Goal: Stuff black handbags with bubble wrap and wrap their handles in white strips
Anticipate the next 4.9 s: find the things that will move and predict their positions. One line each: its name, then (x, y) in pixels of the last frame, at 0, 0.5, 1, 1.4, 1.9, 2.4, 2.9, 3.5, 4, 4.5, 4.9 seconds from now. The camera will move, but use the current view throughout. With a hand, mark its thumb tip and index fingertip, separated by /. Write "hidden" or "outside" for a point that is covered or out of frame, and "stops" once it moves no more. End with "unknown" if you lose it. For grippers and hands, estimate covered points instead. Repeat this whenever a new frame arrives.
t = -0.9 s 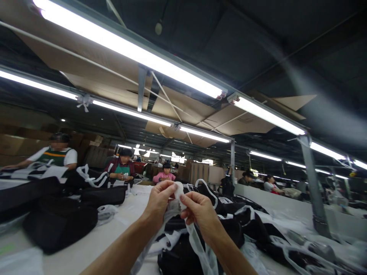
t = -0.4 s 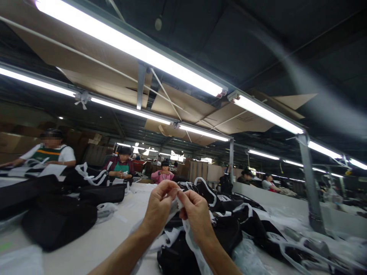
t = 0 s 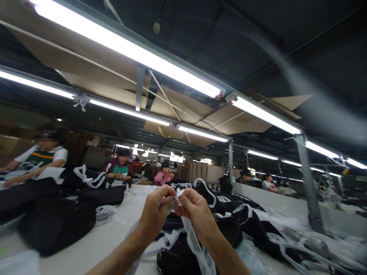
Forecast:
black handbag with white-wrapped handles: (194, 246) (190, 247) outside outside outside outside outside outside outside outside outside
short white tie strip: (178, 196) (176, 196) (179, 182) (179, 190) (179, 178) (172, 171) (156, 170) hidden hidden hidden hidden
left hand: (173, 197)/(176, 200) (173, 191)/(174, 195) (175, 189)/(174, 191) (177, 205)/(185, 187) (176, 194)/(181, 174) (157, 183)/(164, 182) (144, 190)/(157, 180) outside outside outside outside
right hand: (177, 192)/(178, 199) (177, 183)/(176, 190) (177, 172)/(178, 178) (177, 169)/(179, 176) (176, 160)/(179, 166) (188, 166)/(189, 169) (211, 266)/(201, 243) outside outside outside outside

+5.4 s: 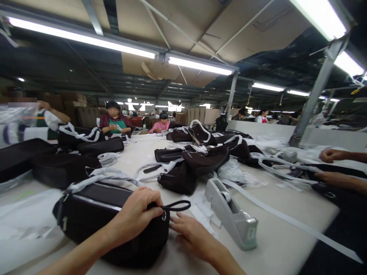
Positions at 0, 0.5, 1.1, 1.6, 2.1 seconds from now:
black handbag with white-wrapped handles: (111, 224) (107, 221) (103, 213) (102, 212) (103, 215)
small white wrapping sheet: (198, 222) (188, 221) (195, 215) (189, 218) (190, 221)
left hand: (160, 212)/(159, 216) (157, 210)/(158, 213) (154, 210)/(153, 211) (162, 212)/(165, 212) (169, 210)/(169, 217)
right hand: (174, 239)/(167, 231) (185, 216)/(185, 227) (194, 212)/(196, 223) (193, 214)/(194, 222) (196, 217)/(199, 229)

